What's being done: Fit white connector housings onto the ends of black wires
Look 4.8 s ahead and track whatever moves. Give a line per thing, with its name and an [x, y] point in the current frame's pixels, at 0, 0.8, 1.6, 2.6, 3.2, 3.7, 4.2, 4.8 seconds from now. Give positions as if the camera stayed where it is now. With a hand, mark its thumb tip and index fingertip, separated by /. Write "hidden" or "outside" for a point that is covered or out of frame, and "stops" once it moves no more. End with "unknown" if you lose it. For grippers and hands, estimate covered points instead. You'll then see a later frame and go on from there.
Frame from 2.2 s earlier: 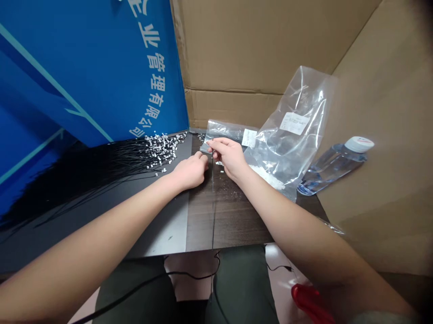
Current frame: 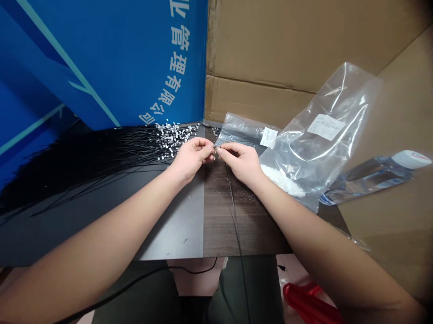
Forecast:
left hand: [220, 146]/[211, 148] [220, 144]/[209, 149] [220, 149]/[216, 153] [212, 147]/[211, 149] [210, 147]/[211, 148] [212, 148]/[212, 149] stops

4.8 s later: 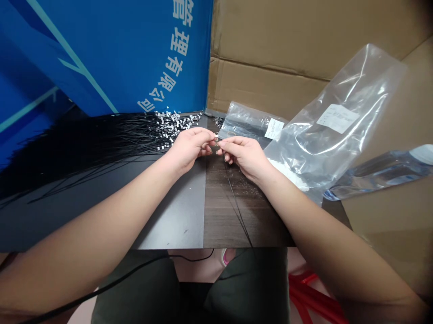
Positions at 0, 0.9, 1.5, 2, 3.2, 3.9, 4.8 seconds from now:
thin black wire: [237, 209] [245, 209] [245, 209] [247, 211] [242, 209] stops
left hand: [216, 139]/[214, 140] [223, 139]/[218, 145] [217, 137]/[214, 141] [219, 140]/[215, 144] [224, 136]/[218, 140] stops

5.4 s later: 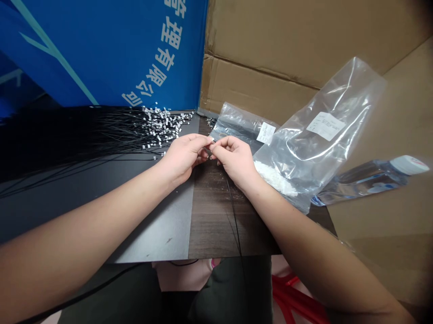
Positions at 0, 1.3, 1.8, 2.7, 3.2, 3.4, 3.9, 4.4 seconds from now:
thin black wire: [235, 214] [241, 215] [242, 215] [242, 214] [242, 213] [242, 213] [250, 214] [256, 214]

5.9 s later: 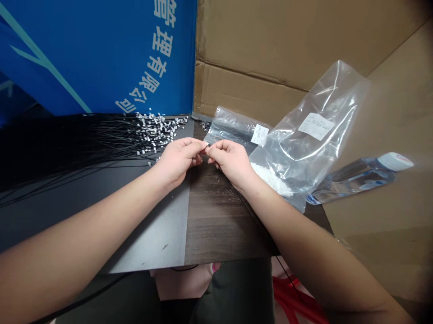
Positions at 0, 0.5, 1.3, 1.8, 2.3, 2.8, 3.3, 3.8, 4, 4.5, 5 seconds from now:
thin black wire: [254, 216] [255, 219] [255, 219] [256, 220] [255, 220] [255, 219] [254, 218] [245, 220] [240, 223] [220, 222] [217, 224]
right hand: [206, 149]/[210, 155] [205, 150]/[209, 155] [206, 148]/[210, 153] [205, 149]/[209, 154] [207, 152]/[207, 154] [208, 153]/[208, 156] [204, 151]/[207, 155] [207, 148]/[204, 147] [206, 150]/[204, 150] [210, 144]/[209, 147] [209, 146]/[208, 147]

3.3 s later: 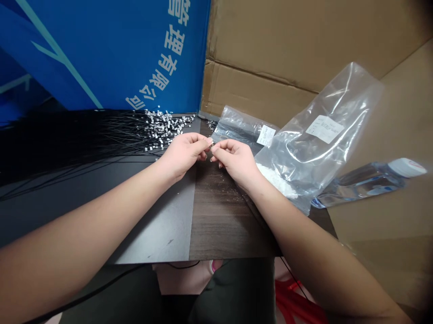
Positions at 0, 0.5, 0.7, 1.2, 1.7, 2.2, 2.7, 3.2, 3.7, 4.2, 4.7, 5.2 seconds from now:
thin black wire: [258, 218] [248, 220] [243, 222] [224, 220] [221, 222] [208, 223] [192, 223] [186, 223] [181, 224] [182, 224] [174, 225] [171, 225]
right hand: [211, 150]/[213, 154] [213, 147]/[210, 145] [212, 149]/[210, 149] [216, 143]/[215, 146] stops

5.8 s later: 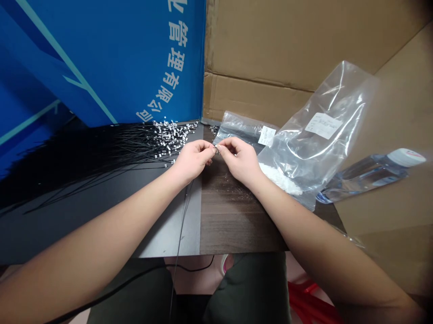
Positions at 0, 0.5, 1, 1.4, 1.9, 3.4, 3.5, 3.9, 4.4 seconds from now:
small white connector housing: [216, 147] [217, 147] [217, 147] [217, 146] [217, 146] [165, 118] [157, 107] hidden hidden
left hand: [218, 152]/[215, 155] [219, 151]/[216, 155] [218, 151]/[215, 154] [218, 151]/[215, 154] [220, 151]/[217, 155] [165, 112]/[155, 118] [147, 75]/[142, 105] [178, 119]/[178, 121] [262, 212]/[242, 208]
right hand: [219, 147]/[218, 151] [220, 147]/[219, 150] [220, 147]/[219, 150] [220, 147]/[219, 150] [220, 145]/[219, 147] [243, 128]/[242, 135] [242, 129]/[241, 135] [240, 130]/[239, 136] [220, 133]/[219, 137]

